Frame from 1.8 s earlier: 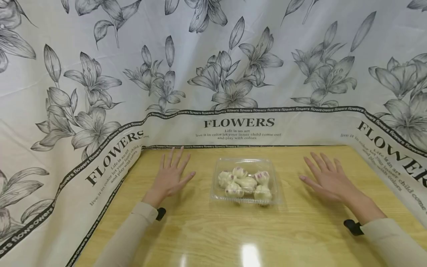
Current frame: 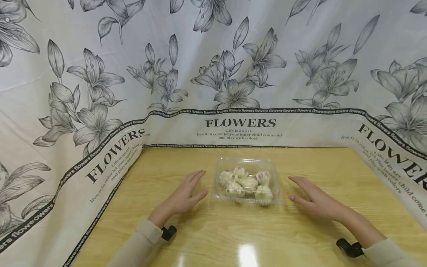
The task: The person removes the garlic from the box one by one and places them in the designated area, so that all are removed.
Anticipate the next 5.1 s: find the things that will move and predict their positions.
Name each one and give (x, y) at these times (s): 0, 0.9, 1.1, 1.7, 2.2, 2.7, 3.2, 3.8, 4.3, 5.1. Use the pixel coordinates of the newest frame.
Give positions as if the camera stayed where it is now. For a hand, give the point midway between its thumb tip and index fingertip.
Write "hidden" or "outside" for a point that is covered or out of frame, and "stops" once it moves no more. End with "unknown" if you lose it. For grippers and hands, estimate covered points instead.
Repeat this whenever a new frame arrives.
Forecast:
left hand: (214, 180) (218, 187) (218, 188) (218, 188) (218, 191) (221, 200) (222, 202) stops
right hand: (294, 185) (288, 194) (288, 195) (288, 195) (289, 197) (289, 205) (289, 209) stops

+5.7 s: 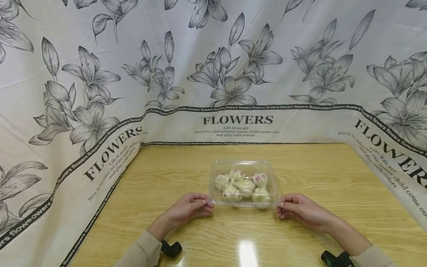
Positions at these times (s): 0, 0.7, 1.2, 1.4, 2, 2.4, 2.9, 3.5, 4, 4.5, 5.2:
left hand: (217, 201) (218, 204) (218, 204) (219, 205) (219, 204) (217, 202) (215, 191) (216, 180) stops
right hand: (283, 207) (282, 207) (283, 207) (282, 207) (282, 206) (283, 201) (282, 188) (273, 183) (262, 184) (255, 185) (246, 191)

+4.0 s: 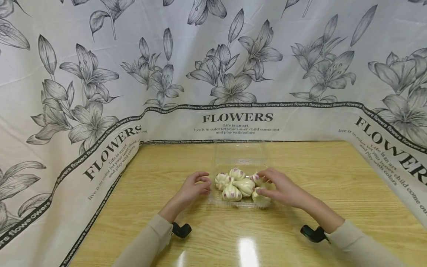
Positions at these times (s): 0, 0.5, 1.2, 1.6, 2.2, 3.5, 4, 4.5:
white garlic bulb: (246, 186) (246, 186) (243, 191) (244, 191) (253, 178) (283, 168) (288, 165) (288, 166)
right hand: (262, 183) (255, 184) (246, 189) (246, 188) (255, 177) (286, 164) (292, 161) (295, 161)

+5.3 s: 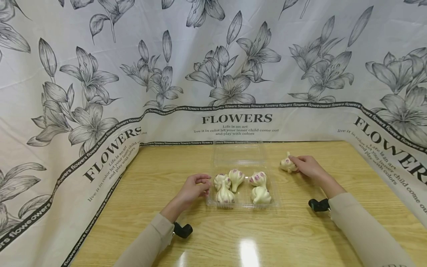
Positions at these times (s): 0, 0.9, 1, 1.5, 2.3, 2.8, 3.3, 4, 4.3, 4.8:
white garlic bulb with purple marks: (262, 196) (262, 196) (262, 196) (262, 196) (262, 196) (262, 196) (262, 196) (262, 196) (257, 196) (251, 195)
right hand: (296, 159) (296, 155) (296, 154) (298, 155) (301, 162) (292, 168) (281, 178) (269, 189) (262, 193) (254, 194)

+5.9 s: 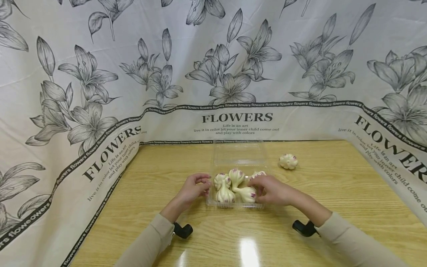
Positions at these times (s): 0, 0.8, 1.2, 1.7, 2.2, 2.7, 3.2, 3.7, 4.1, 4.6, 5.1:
white garlic bulb with purple marks: (248, 194) (245, 193) (243, 193) (243, 193) (242, 195) (241, 194) (241, 194) (244, 192) (249, 188) (258, 183) (266, 179)
right hand: (257, 193) (255, 192) (256, 190) (252, 191) (249, 193) (248, 191) (248, 192) (250, 190) (255, 185) (265, 180) (273, 177)

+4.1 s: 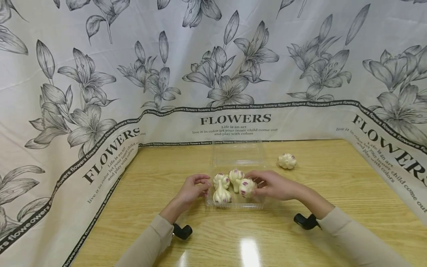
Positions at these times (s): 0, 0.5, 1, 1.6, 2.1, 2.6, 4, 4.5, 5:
white garlic bulb with purple marks: (248, 188) (256, 183) (264, 179) (272, 177) (281, 175) (291, 173) (310, 160) stops
right hand: (254, 184) (263, 179) (271, 177) (278, 176) (287, 174) (298, 172) (317, 157) stops

